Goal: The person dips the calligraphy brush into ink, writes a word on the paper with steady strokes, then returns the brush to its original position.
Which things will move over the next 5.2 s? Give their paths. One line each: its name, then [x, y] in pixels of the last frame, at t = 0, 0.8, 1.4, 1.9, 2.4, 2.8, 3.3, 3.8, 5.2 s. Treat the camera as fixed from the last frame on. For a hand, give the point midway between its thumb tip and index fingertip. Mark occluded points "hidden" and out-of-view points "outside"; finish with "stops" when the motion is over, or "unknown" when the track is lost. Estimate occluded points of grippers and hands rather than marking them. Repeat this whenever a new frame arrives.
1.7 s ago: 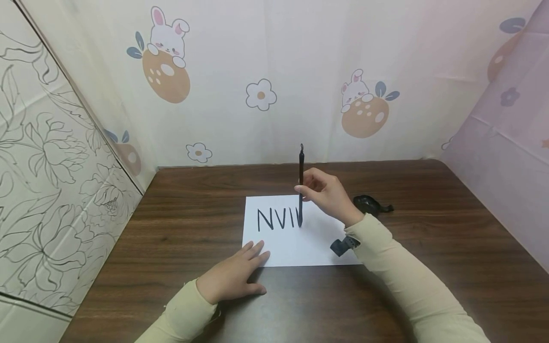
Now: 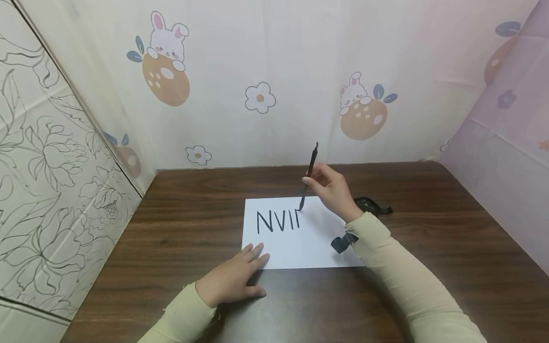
black calligraphy brush: [309, 177] [308, 181] [304, 185] [300, 188] [297, 190] [301, 186] [324, 174] [333, 174] [332, 176]
right hand: [313, 178] [313, 183] [310, 186] [306, 189] [302, 191] [306, 188] [329, 176] [339, 175] [339, 177]

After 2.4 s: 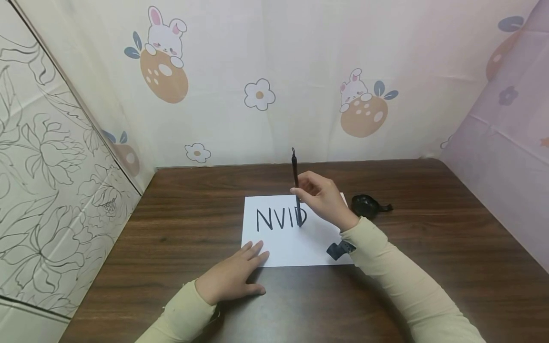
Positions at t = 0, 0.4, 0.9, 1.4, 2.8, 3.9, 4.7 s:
black calligraphy brush: [297, 188] [301, 184] [324, 172] [333, 172] [332, 174] [331, 178] [329, 182]
right hand: [302, 189] [306, 186] [329, 174] [339, 173] [339, 175] [337, 178] [335, 182]

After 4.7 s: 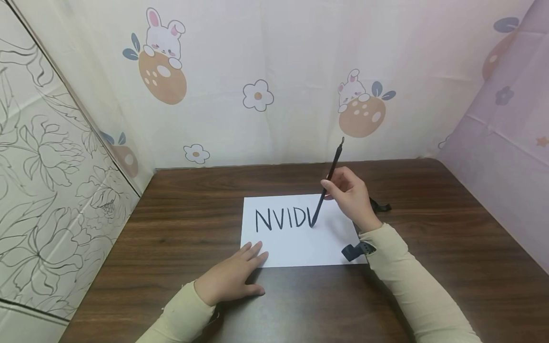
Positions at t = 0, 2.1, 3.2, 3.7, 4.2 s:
black calligraphy brush: [328, 182] [332, 176] [338, 173] [343, 170] [342, 172]
right hand: [333, 182] [337, 177] [344, 174] [349, 170] [349, 173]

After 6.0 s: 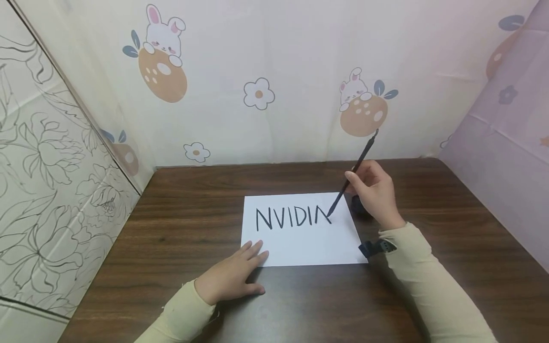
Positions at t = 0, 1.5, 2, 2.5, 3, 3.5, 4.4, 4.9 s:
black calligraphy brush: [353, 173] [347, 174] [352, 169] [359, 160] [376, 144] [393, 142] [391, 159] [386, 175]
right hand: [358, 174] [353, 175] [358, 170] [366, 161] [381, 143] [399, 136] [401, 147] [395, 164]

